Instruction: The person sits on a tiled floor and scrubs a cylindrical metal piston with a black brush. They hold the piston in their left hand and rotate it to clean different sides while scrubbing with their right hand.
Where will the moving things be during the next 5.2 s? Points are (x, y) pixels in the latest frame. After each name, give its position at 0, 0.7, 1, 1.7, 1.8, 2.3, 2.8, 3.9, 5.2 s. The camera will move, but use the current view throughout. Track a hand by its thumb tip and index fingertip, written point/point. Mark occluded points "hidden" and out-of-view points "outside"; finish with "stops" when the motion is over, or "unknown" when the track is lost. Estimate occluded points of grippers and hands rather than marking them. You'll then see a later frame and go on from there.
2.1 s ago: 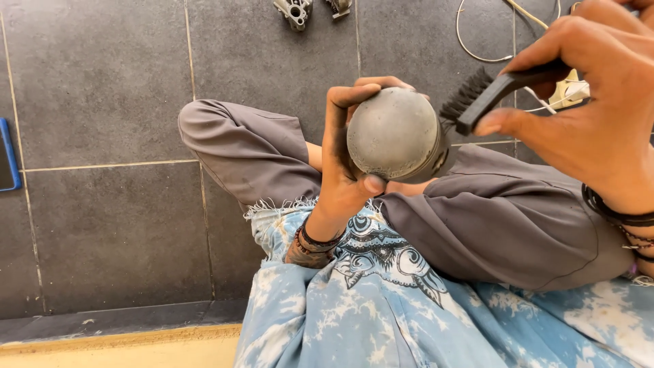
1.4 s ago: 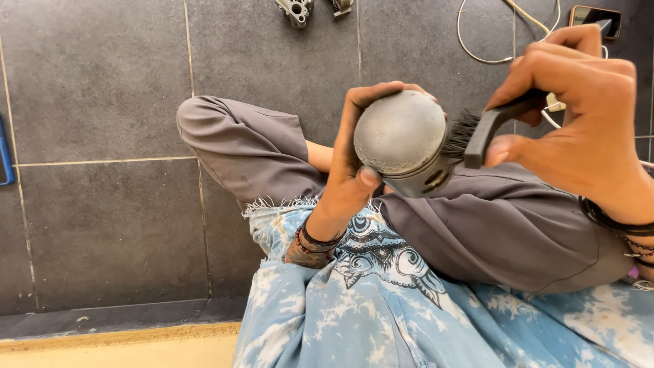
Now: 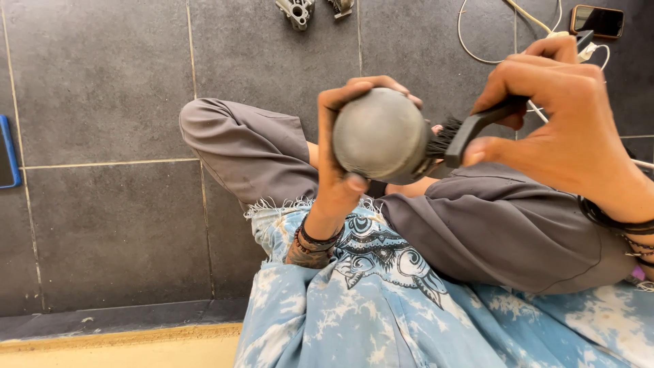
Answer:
grey cylindrical metal piston: (384, 137) (385, 129) (379, 133) (377, 136) (379, 136) (369, 134) (364, 136) (353, 131) (373, 135)
black scrubbing brush: (509, 107) (518, 98) (510, 114) (507, 128) (517, 114) (482, 147) (501, 115) (472, 122) (475, 140)
left hand: (360, 183)/(366, 92) (362, 183)/(381, 75) (368, 190)/(377, 83) (353, 189)/(369, 86) (356, 189)/(370, 85) (340, 191)/(359, 80) (330, 191)/(356, 79) (378, 190)/(332, 95) (366, 171)/(378, 90)
right hand: (463, 144)/(488, 119) (451, 168)/(498, 103) (440, 176)/(496, 119) (436, 192)/(492, 123) (448, 175)/(505, 115) (425, 219)/(466, 158) (448, 190)/(485, 114) (435, 139)/(455, 126) (425, 191)/(445, 144)

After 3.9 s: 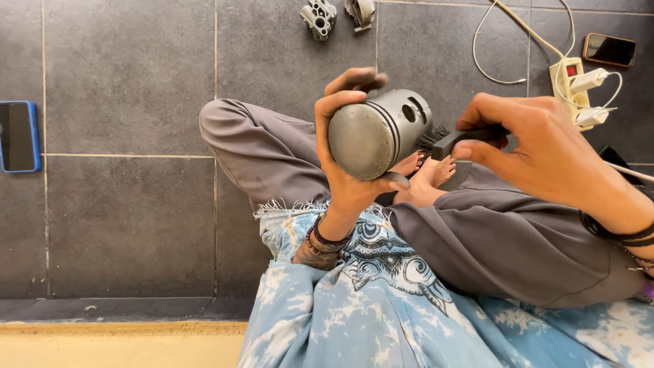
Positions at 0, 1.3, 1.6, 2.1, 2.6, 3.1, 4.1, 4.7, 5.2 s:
grey cylindrical metal piston: (379, 133) (397, 138) (397, 137) (399, 134) (407, 141) (513, 126) (459, 134) (468, 146) (452, 136)
black scrubbing brush: (488, 135) (492, 151) (496, 150) (505, 137) (506, 139) (589, 159) (528, 145) (552, 150) (529, 148)
left hand: (400, 189)/(361, 99) (391, 170)/(403, 97) (398, 177)/(401, 97) (398, 174)/(395, 93) (414, 186)/(393, 104) (522, 163)/(514, 86) (456, 174)/(438, 94) (475, 184)/(456, 110) (444, 178)/(435, 97)
right hand: (452, 149)/(471, 138) (441, 196)/(462, 154) (439, 189)/(474, 149) (450, 175)/(488, 141) (454, 181)/(484, 139) (519, 184)/(566, 162) (473, 183)/(508, 151) (496, 186)/(513, 153) (474, 182)/(511, 151)

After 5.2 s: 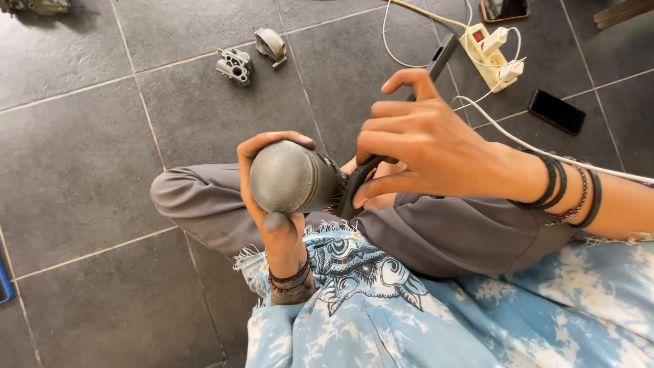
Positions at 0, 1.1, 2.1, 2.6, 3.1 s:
grey cylindrical metal piston: (291, 178) (299, 186) (294, 180) (295, 163) (300, 166)
black scrubbing brush: (384, 155) (401, 150) (395, 146) (413, 111) (395, 159)
left hand: (273, 228)/(279, 142) (292, 236)/(300, 143) (285, 220)/(291, 139) (312, 198)/(278, 128) (314, 207)/(282, 129)
right hand: (350, 200)/(373, 162) (372, 199)/(380, 168) (367, 195)/(380, 164) (376, 165)/(395, 128) (362, 211)/(382, 169)

